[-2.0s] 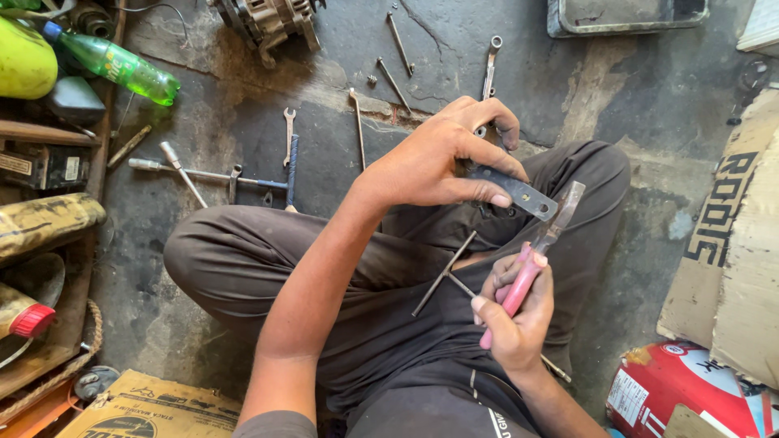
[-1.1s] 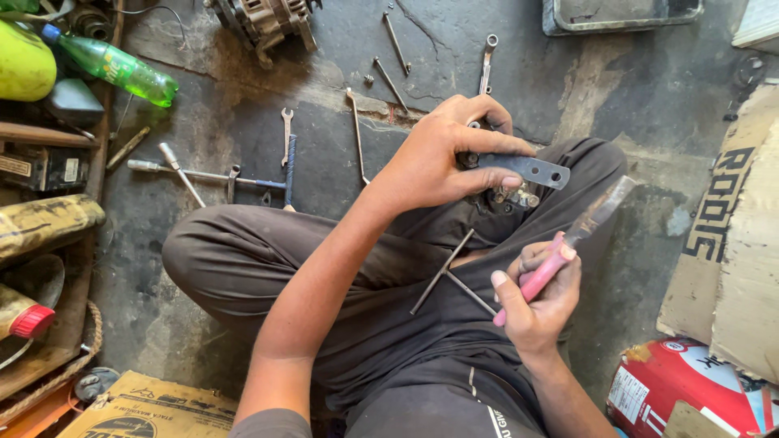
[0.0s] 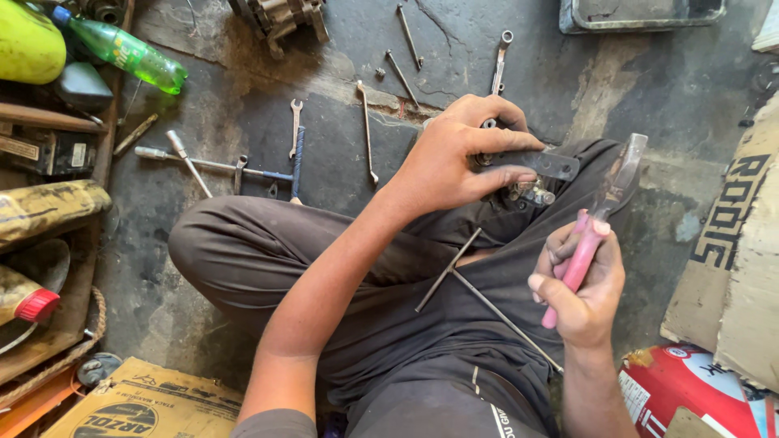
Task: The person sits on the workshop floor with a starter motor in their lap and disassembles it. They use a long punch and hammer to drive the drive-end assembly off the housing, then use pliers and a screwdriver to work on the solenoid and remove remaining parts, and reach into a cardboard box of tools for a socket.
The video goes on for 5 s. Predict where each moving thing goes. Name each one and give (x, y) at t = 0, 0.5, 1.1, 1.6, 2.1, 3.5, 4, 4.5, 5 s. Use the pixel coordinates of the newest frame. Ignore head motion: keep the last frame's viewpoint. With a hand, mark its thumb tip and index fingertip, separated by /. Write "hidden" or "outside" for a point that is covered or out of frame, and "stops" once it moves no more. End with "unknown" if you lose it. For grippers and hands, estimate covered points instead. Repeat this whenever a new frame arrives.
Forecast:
pink-handled pliers: (593, 227) (600, 216) (561, 173) (548, 156) (570, 188) (500, 250) (502, 243) (515, 254) (505, 259)
flat dark metal strip with holes: (538, 163) (395, 49) (352, 80) (346, 98) (339, 102) stops
round silver motor end cap: (489, 144) (489, 144) (489, 144) (489, 144) (480, 150) (477, 182) (480, 184) stops
dark cylindrical motor housing: hidden (439, 157) (439, 157) (439, 157) (452, 157) (436, 184) stops
starter drive-end assembly with solenoid: (517, 193) (517, 193) (517, 193) (517, 193) (522, 189) (489, 131) stops
left hand: (525, 180)/(537, 143) (410, 75)/(412, 69) (383, 81)/(364, 83) (364, 94)/(329, 81) (472, 175)/(467, 107) (471, 220)/(445, 139) (473, 226)/(448, 144) (474, 231)/(450, 149) (480, 229)/(451, 141)
right hand: (537, 277)/(569, 251) (556, 249)/(582, 222) (538, 184)/(543, 179) (535, 142)/(528, 145) (541, 187)/(556, 168) (460, 283)/(473, 258) (470, 289)/(481, 264) (476, 299)/(488, 266) (471, 302)/(483, 273)

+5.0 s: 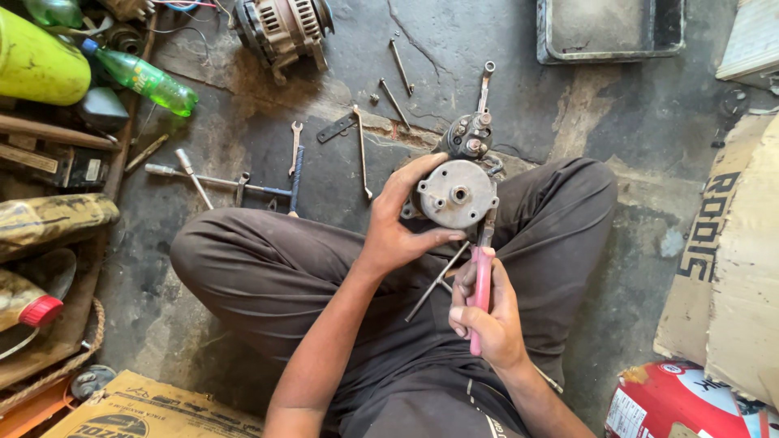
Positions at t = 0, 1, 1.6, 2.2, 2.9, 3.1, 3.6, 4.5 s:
pink-handled pliers: (483, 262) (517, 190) (464, 263) (596, 157) (549, 77) stops
round silver motor end cap: (458, 195) (364, 124) (407, 180) (430, 194) (459, 270) (469, 271) (561, 130) (509, 117)
dark cylindrical motor housing: (424, 201) (382, 172) (406, 226) (415, 248) (432, 306) (436, 306) (455, 285) (435, 259)
starter drive-end assembly with solenoid: (465, 145) (453, 165) stops
left hand: (464, 238)/(435, 157) (354, 148)/(385, 134) (382, 190)/(425, 184) (394, 204)/(443, 202) (430, 284)/(473, 257) (445, 280)/(472, 260) (449, 304)/(480, 259) (413, 278)/(444, 210)
right hand: (459, 311)/(470, 283) (509, 223)/(520, 202) (469, 287)/(476, 275) (558, 186)/(570, 180) (502, 251)/(488, 192) (471, 314)/(455, 241) (588, 117)/(565, 97) (485, 118)/(506, 83)

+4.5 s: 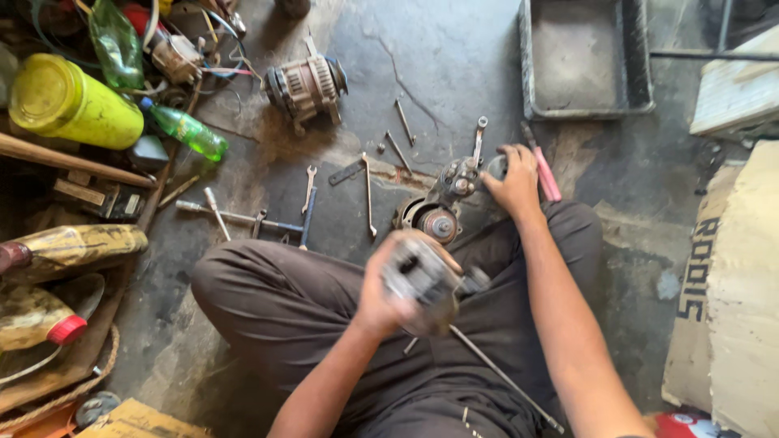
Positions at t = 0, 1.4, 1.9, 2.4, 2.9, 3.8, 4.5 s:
dark cylindrical motor housing: (421, 285) (375, 108) (376, 118) stops
left hand: (403, 302)/(433, 245) (400, 122)/(352, 66) (395, 129)/(364, 99) (415, 223)/(414, 183) (420, 224)/(418, 184) (422, 226)/(417, 183) (453, 254)/(431, 184)
right hand: (478, 169)/(494, 140) (563, 189)/(577, 178) outside outside outside outside outside

